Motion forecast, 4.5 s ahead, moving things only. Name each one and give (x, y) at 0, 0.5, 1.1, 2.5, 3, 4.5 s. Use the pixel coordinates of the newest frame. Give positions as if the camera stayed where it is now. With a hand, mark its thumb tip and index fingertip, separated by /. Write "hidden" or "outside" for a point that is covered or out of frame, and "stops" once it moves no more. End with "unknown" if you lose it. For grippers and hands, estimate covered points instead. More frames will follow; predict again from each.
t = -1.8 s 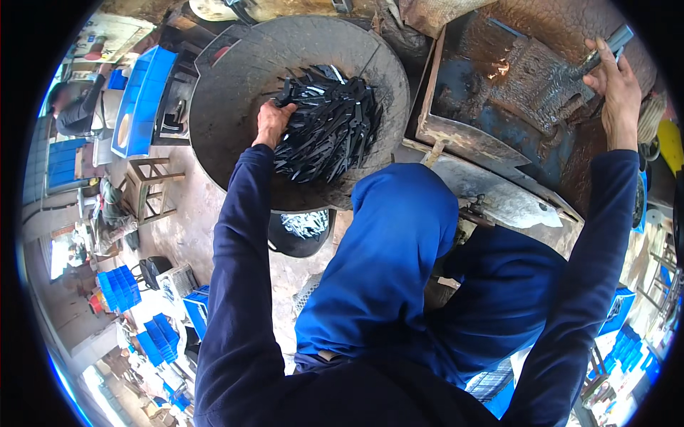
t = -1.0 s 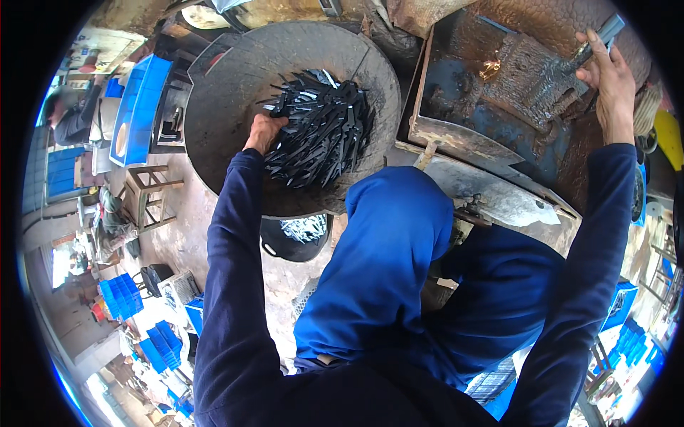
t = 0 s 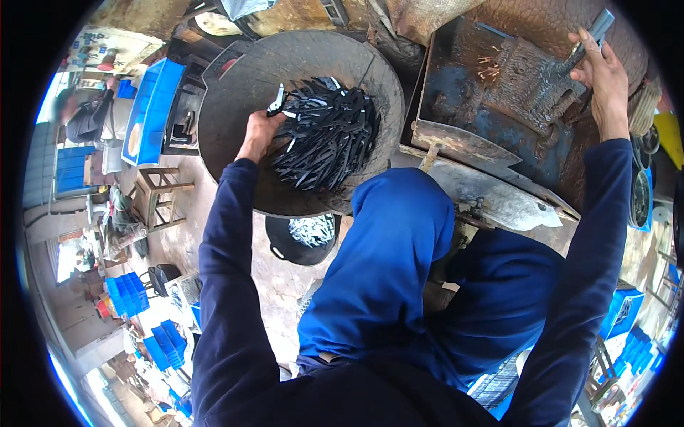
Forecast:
steel lever handle: (591, 36) (590, 36) (589, 36) (596, 35) (602, 42) (526, 232)
black steel plier half: (274, 108) (274, 109) (276, 93) (578, 66) (561, 35) (575, 85)
left hand: (285, 116)/(279, 120) (281, 118)/(274, 120) (286, 100)/(298, 104) (572, 80)/(560, 87) (559, 52)/(549, 52) (576, 105)/(572, 116)
right hand: (583, 33)/(577, 30) (584, 31)/(575, 29) (582, 35)/(575, 31) (586, 35)/(582, 33) (588, 50)/(582, 47) (598, 117)/(591, 109)

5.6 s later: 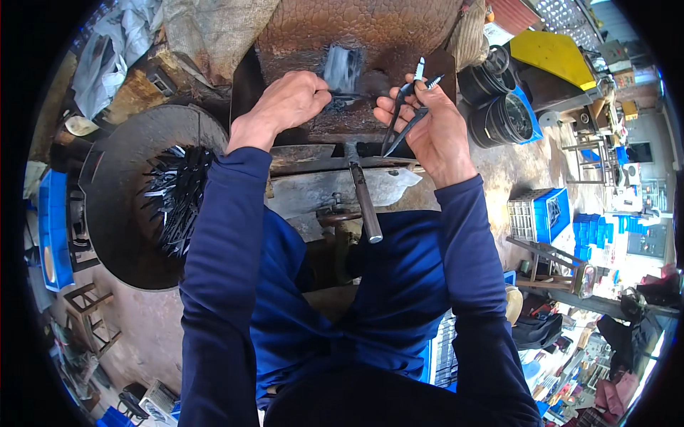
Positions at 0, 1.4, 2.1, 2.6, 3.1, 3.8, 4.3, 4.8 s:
steel lever handle: (364, 203) (398, 66) outside (370, 24) (372, 21) (375, 18) (369, 21) (363, 25)
dark plier half with polished tip: (417, 113) (421, 78) hidden hidden hidden hidden hidden hidden
grey steel plier half: (401, 100) (314, 22) (324, 23) (161, 149) hidden hidden hidden hidden
left hand: (320, 96)/(319, 89) (313, 31)/(316, 37) (322, 36)/(325, 44) (170, 160)/(170, 165) (172, 233)/(164, 219) (169, 239)/(163, 221) (156, 239)/(151, 227) (129, 242)/(125, 245)
right hand: (424, 81)/(408, 81) (384, 64)/(384, 55) (379, 4)/(379, 8) (370, 4)/(376, 4) (371, 4)/(376, 0) (376, 5)/(379, 0) unknown

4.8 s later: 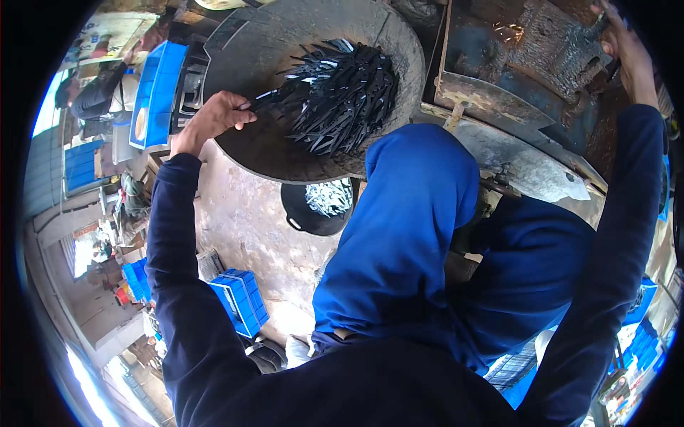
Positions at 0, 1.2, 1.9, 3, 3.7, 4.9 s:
steel lever handle: (602, 21) hidden hidden hidden hidden (561, 202)
black steel plier half: hidden (325, 100) outside hidden hidden (554, 35)
left hand: (252, 118)/(246, 120) (327, 108)/(321, 108) (538, 20)/(540, 27) (612, 41)/(606, 42) (620, 35)/(610, 36) (552, 44)/(539, 41)

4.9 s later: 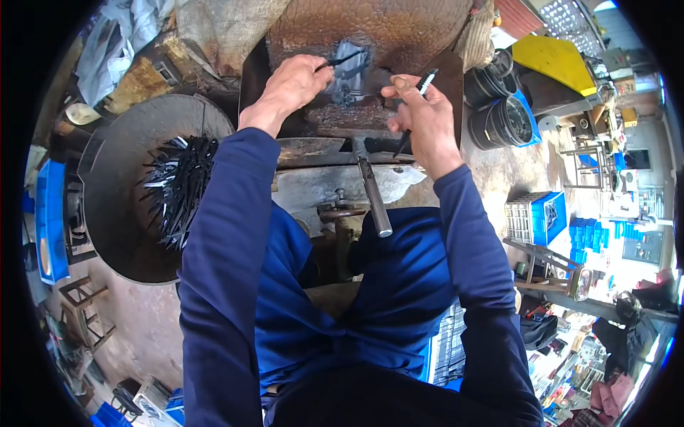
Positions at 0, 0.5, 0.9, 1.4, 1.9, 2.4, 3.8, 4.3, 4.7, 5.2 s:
steel lever handle: (373, 197) (373, 197) (373, 197) (373, 197) (373, 197) (382, 194) (397, 1) (396, 10) (394, 13) (393, 15)
dark plier half with polished tip: (415, 105) (413, 97) (421, 99) (437, 110) (400, 164) hidden hidden hidden hidden hidden
black steel plier half: hidden (392, 71) (394, 87) (415, 96) hidden hidden hidden hidden hidden hidden
black steel plier half: (337, 61) (348, 51) hidden hidden hidden hidden hidden hidden hidden hidden
left hand: (334, 71)/(326, 74) (344, 62)/(342, 71) (328, 92)/(332, 90) (326, 90)/(328, 85) (302, 70)/(301, 70) (305, 62)/(300, 67) (183, 69)/(182, 63) (155, 190)/(157, 153) (161, 192)/(160, 158) (162, 207)/(156, 182)
right hand: (398, 81)/(393, 80) (402, 68)/(396, 67) (409, 75)/(401, 77) (435, 76)/(420, 77) (392, 165)/(389, 151) (384, 190)/(368, 165) (384, 4)/(392, 1) (389, 5)/(396, 0) stops

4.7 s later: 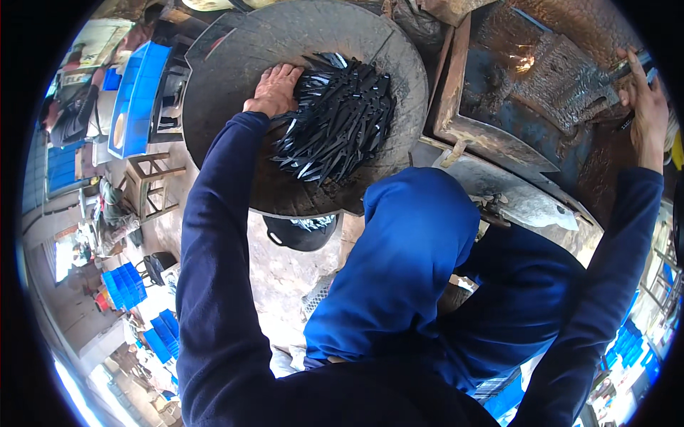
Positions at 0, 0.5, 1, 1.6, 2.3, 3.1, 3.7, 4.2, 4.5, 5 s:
bunch of black plier halves: hidden hidden hidden hidden (289, 114) (246, 107) (336, 117) (351, 129) hidden hidden
left hand: (291, 104)/(302, 67) (287, 119)/(288, 91) (287, 118)/(287, 94) (286, 122)/(286, 103) (284, 122)/(278, 114) (226, 121)/(217, 115) (333, 141)/(320, 131) (333, 152)/(330, 129) (355, 124)/(351, 107) (345, 110)/(345, 108)

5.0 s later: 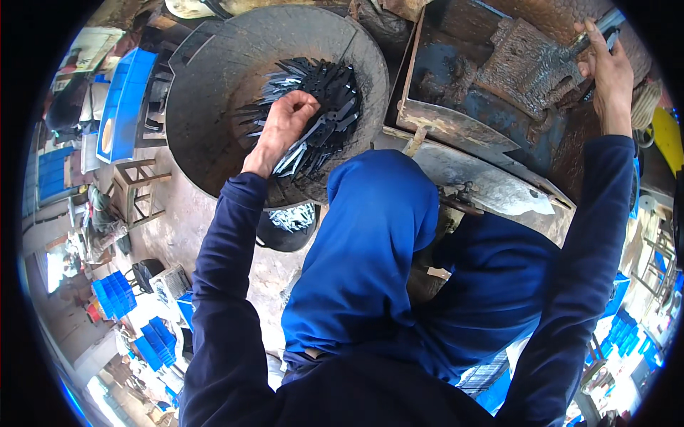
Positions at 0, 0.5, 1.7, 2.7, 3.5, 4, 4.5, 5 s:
steel lever handle: (596, 31) (600, 28) (600, 31) (598, 27) (617, 78) (534, 226) (521, 224) (521, 224)
dark plier half with polished tip: hidden hidden hidden hidden hidden (537, 212) (593, 157) (596, 135)
black steel plier half: (318, 112) (412, 56) (467, 215) (652, 117) (574, 10) (546, 56) (532, 62) (571, 65)
left hand: (314, 107)/(314, 105) (416, 74)/(417, 78) (447, 222)/(450, 211) (626, 120)/(619, 107) (572, 30)/(563, 27) (536, 65)/(521, 63) (525, 68)/(518, 67) (562, 73)/(560, 90)
right hand: (589, 24)/(586, 21) (589, 23)/(585, 19) (599, 35)/(588, 26) (590, 27)/(587, 24) (600, 73)/(596, 66) (540, 211)/(531, 191) (580, 134)/(573, 126) (600, 102)/(591, 93)

